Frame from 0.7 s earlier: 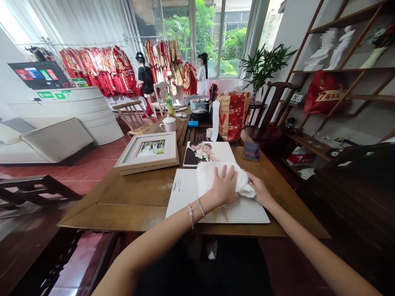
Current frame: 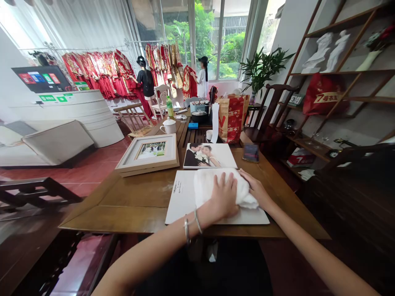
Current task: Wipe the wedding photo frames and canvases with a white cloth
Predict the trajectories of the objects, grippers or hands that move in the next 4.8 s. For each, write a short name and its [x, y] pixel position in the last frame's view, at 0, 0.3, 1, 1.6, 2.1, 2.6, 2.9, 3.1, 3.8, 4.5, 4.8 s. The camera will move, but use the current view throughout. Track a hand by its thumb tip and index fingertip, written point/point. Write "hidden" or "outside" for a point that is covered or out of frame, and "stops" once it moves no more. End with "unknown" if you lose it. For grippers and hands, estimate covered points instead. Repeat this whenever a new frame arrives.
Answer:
white cleaning cloth: [223, 191] [223, 192] [216, 183] [212, 182] [180, 185] [185, 202] [188, 182] [187, 204] [190, 196] [206, 195] [218, 228]
left hand: [238, 207]/[236, 181] [238, 210]/[239, 185] [227, 195]/[230, 177] [221, 197]/[227, 178] [187, 194]/[194, 180] [192, 216]/[205, 189] [200, 191]/[204, 178] [195, 219]/[208, 194] [202, 210]/[208, 188] [222, 211]/[224, 183] [239, 258]/[241, 212]

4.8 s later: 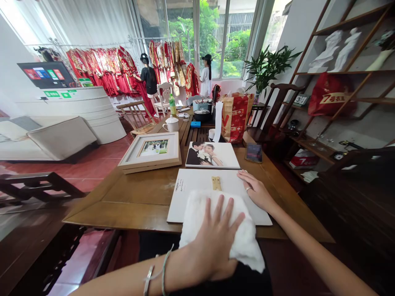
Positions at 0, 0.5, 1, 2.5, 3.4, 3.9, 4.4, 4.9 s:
white cleaning cloth: [220, 228] [216, 183] [232, 212] [231, 213] [230, 225] [214, 180] [184, 197] [188, 182]
left hand: [240, 258]/[243, 212] [232, 195]/[231, 173] [252, 240]/[249, 201] [250, 237]/[250, 200] [248, 253]/[251, 210] [228, 192]/[229, 172] [188, 209]/[199, 187] [200, 198]/[203, 176]

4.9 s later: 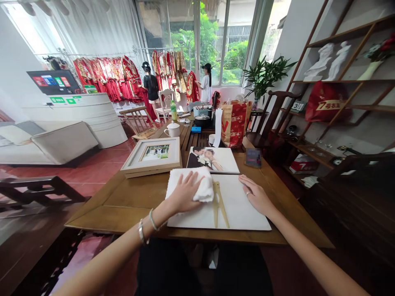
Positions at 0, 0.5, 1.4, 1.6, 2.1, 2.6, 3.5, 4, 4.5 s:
white cleaning cloth: [189, 187] [187, 226] [187, 224] [187, 211] [190, 190] [194, 211] [206, 204] [214, 219] [216, 187]
left hand: [200, 202]/[204, 181] [189, 248]/[210, 212] [186, 241]/[209, 211] [188, 229]/[206, 204] [196, 204]/[202, 191] [198, 230]/[213, 201] [218, 219]/[222, 196] [230, 245]/[236, 209] [230, 198]/[229, 179]

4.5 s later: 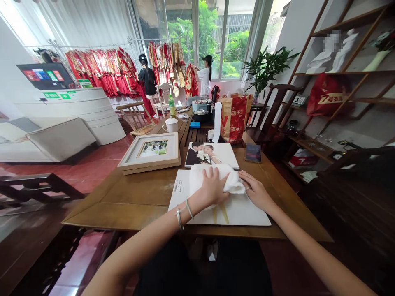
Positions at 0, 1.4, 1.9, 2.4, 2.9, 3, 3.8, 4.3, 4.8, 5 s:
white cleaning cloth: [215, 183] [245, 232] [228, 194] [228, 194] [234, 230] [233, 224] [229, 223] [220, 185] [222, 203] [215, 184]
left hand: [229, 193]/[228, 175] [276, 263]/[263, 213] [245, 211]/[239, 183] [243, 212]/[241, 185] [253, 253]/[252, 212] [251, 248]/[250, 209] [246, 248]/[248, 211] [234, 199]/[234, 177] [239, 231]/[240, 198] [227, 195]/[228, 176]

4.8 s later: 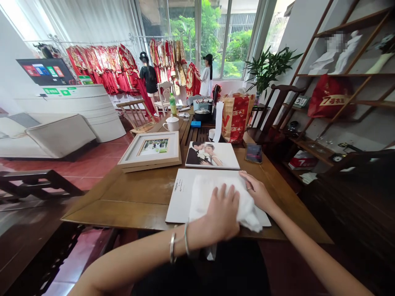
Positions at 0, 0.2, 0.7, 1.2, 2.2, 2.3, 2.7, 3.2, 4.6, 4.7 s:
white cleaning cloth: [223, 202] [216, 183] [189, 191] [189, 184] [189, 187] [189, 193] [190, 219] [203, 209] [222, 182] [223, 184]
left hand: [240, 231]/[240, 198] [228, 194]/[229, 176] [192, 209]/[207, 187] [198, 196]/[203, 179] [198, 199]/[203, 180] [199, 208]/[206, 184] [193, 241]/[209, 204] [216, 232]/[222, 196] [236, 194]/[237, 174] [238, 199]/[239, 178]

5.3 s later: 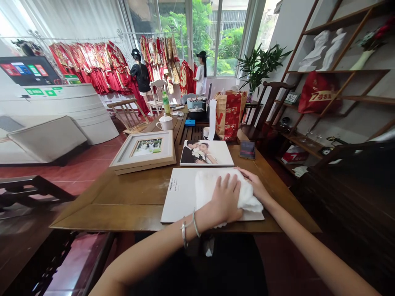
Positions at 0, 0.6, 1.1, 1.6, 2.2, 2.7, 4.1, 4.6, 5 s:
white cleaning cloth: [226, 193] [239, 225] [224, 191] [228, 220] [226, 229] [211, 180] [200, 219] [193, 180] [190, 209]
left hand: [243, 211]/[240, 183] [263, 254]/[255, 207] [237, 208]/[238, 183] [245, 241]/[244, 206] [245, 257]/[244, 211] [224, 190]/[222, 170] [214, 247]/[222, 204] [204, 191]/[206, 176] [198, 226]/[211, 197]

